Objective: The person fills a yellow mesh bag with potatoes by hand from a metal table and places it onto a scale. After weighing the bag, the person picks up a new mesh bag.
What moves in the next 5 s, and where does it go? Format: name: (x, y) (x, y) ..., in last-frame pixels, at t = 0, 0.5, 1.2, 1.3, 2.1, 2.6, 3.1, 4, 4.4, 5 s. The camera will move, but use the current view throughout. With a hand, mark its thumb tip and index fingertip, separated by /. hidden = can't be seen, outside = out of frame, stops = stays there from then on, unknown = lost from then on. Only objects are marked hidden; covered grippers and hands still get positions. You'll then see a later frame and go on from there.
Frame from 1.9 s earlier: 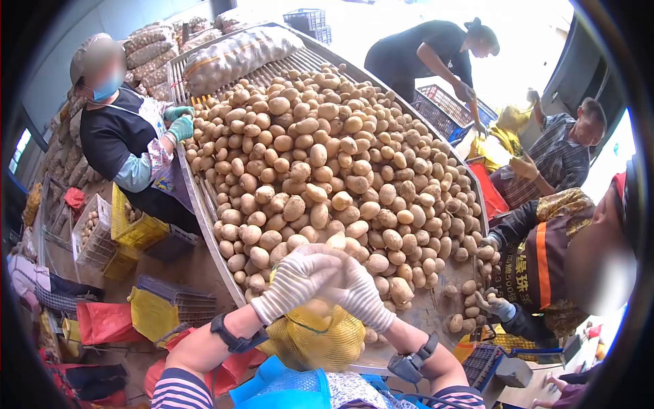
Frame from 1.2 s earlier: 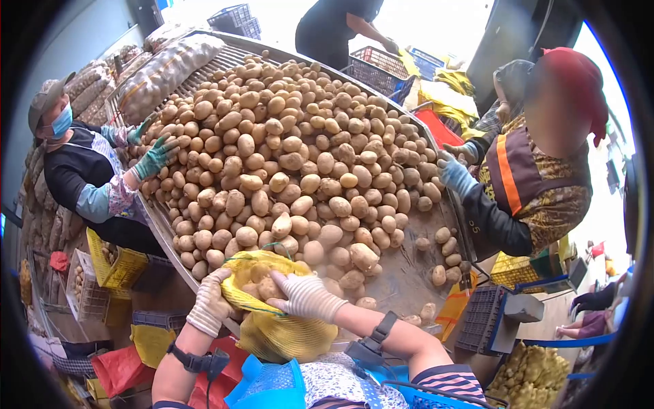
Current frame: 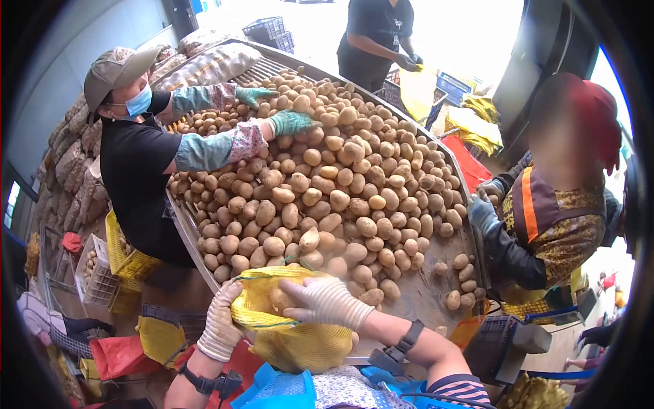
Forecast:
yellow mesh bag: (291, 322) (298, 320) (304, 318) (304, 320) (307, 313) stops
potato: (283, 299) (264, 276) (264, 276) (264, 276) hidden hidden hidden hidden hidden hidden
potato: hidden hidden (309, 214) (289, 244) hidden hidden hidden hidden hidden hidden
potato: hidden hidden hidden hidden (313, 196) (323, 179) (329, 170) (351, 288) (407, 302) (370, 296)
potato: hidden hidden hidden hidden (243, 164) (236, 149) (259, 135) (360, 257) (430, 291) (387, 277)
left hand: (238, 284)/(249, 276) (243, 291)/(251, 287) (257, 272)/(270, 266) (255, 268)/(263, 266) (249, 266)/(253, 263) (245, 152)/(244, 147) (256, 135)/(258, 129) (362, 248)/(368, 245) (424, 279)/(431, 273) (389, 323)/(390, 284)
right hand: (292, 309)/(288, 281) (291, 222)/(283, 210) (306, 220)/(315, 196) (285, 255)/(289, 225) (322, 180)/(311, 169) (329, 181)/(323, 172) (316, 182)/(326, 157) (352, 295)/(359, 262) (429, 307)/(432, 276) (377, 270)/(370, 265)

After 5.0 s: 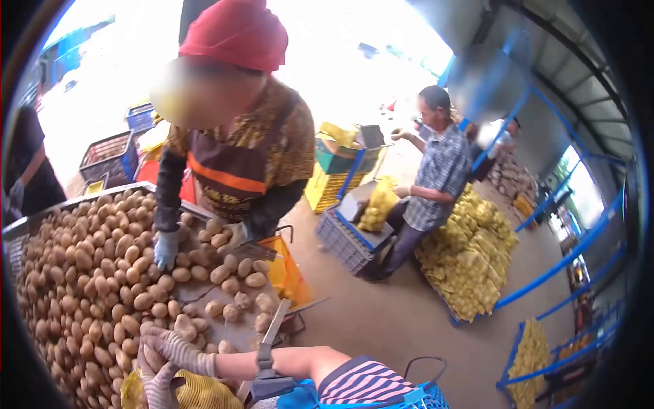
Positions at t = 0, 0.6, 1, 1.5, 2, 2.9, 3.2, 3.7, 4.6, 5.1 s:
yellow mesh bag: (189, 392) (189, 392) (196, 404) (196, 406) (194, 408) (171, 398) (171, 398) (171, 398) outside outside
potato: (151, 361) (136, 380) (144, 399) hidden hidden hidden hidden hidden hidden hidden
potato: (147, 338) (125, 357) hidden hidden hidden hidden hidden hidden hidden hidden
potato: hidden hidden hidden hidden hidden (57, 315) (54, 299) (37, 326) outside hidden
potato: hidden hidden hidden hidden hidden hidden (51, 311) (49, 332) hidden hidden
left hand: (172, 367)/(153, 340) (107, 364)/(108, 358) outside outside outside (56, 338)/(52, 334) (59, 308)/(51, 304) unknown
right hand: (146, 338)/(141, 339) (117, 359)/(117, 353) outside/(128, 390) (161, 350)/(151, 343) (105, 327)/(96, 323) (76, 299)/(78, 304) (82, 276)/(81, 298) (72, 325)/(66, 318) outside (152, 394)/(159, 385)

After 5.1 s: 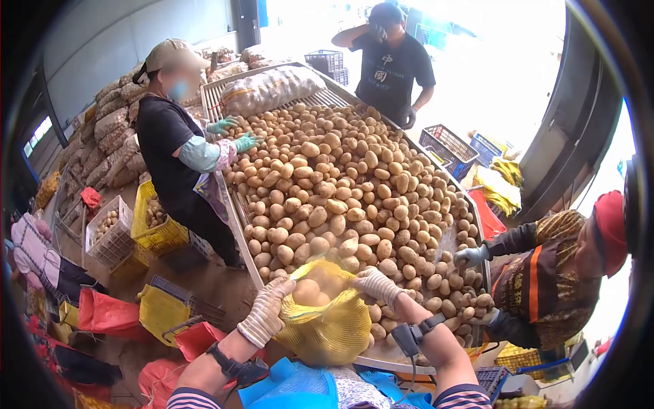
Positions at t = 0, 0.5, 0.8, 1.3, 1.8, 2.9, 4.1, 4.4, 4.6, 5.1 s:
yellow mesh bag: (322, 315) (329, 316) (331, 307) (328, 294) (333, 310) (333, 310) (337, 304) (335, 294) (326, 286) (330, 273)
potato: hidden hidden hidden hidden (292, 243) (368, 250) hidden hidden hidden hidden
left hand: (289, 282)/(295, 276) (305, 292)/(314, 289) (301, 284)/(308, 285) (297, 254)/(309, 254) (293, 280)/(297, 277) (340, 204)/(348, 212) (310, 301)/(319, 293) (311, 294)/(322, 283) (297, 271)/(308, 262) (278, 182)/(271, 173)
right hand: (348, 285)/(357, 290) (374, 269)/(374, 274) (333, 225)/(346, 219) (327, 252)/(320, 242) (302, 256)/(302, 251) (370, 226)/(353, 220) (311, 241)/(307, 233) (276, 219)/(273, 211) (284, 226)/(283, 221) (324, 230)/(324, 225)

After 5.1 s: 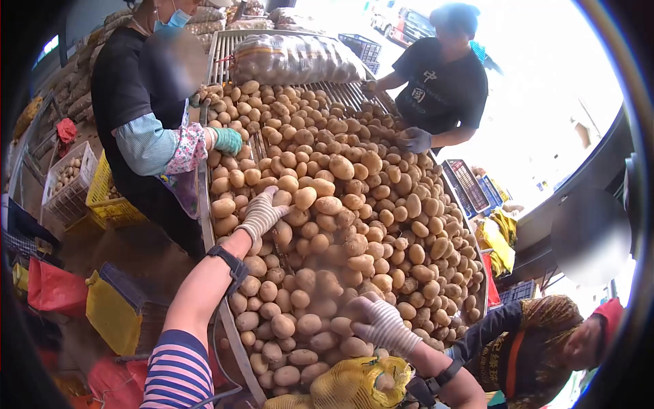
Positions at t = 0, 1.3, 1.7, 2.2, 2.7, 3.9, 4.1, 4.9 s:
yellow mesh bag: (353, 385) outside outside (358, 369) (345, 381) outside outside outside
potato: hidden hidden hidden hidden (431, 264) (458, 345) (443, 364) (345, 392)
left hand: (288, 209)/(279, 189) outside outside/(357, 399) (305, 385)/(310, 372) (311, 387)/(315, 372) outside outside/(352, 406) outside/(329, 406)
right hand: (352, 324)/(351, 310) outside outside/(333, 407) (437, 235)/(453, 223) (422, 268)/(436, 254) (470, 352)/(452, 331) (434, 386)/(465, 330) (374, 398)/(375, 405)

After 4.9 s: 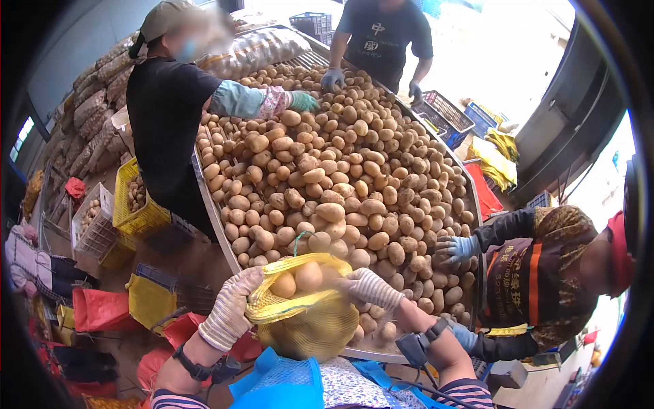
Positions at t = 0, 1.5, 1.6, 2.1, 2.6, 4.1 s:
yellow mesh bag: (304, 309) (272, 292) (275, 292) (265, 303) (274, 314) outside
potato: hidden (378, 262) (382, 260) (282, 271) (291, 315) hidden
left hand: (255, 269)/(275, 267) (204, 300)/(234, 292) (203, 300)/(235, 291) (202, 295)/(234, 285) (190, 315)/(207, 311) outside
right hand: (336, 280)/(346, 294) (400, 249)/(370, 255) (406, 250)/(371, 254) (266, 312)/(260, 272) (335, 302)/(331, 310) outside

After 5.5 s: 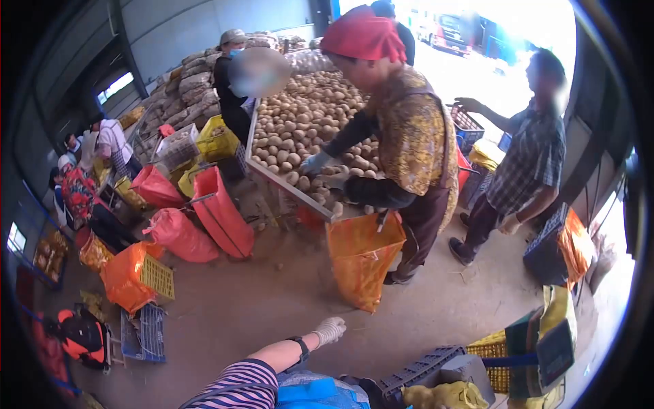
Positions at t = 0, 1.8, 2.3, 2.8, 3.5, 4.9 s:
yellow mesh bag: (190, 181) (190, 181) (182, 167) (178, 160) (195, 181) (264, 148)

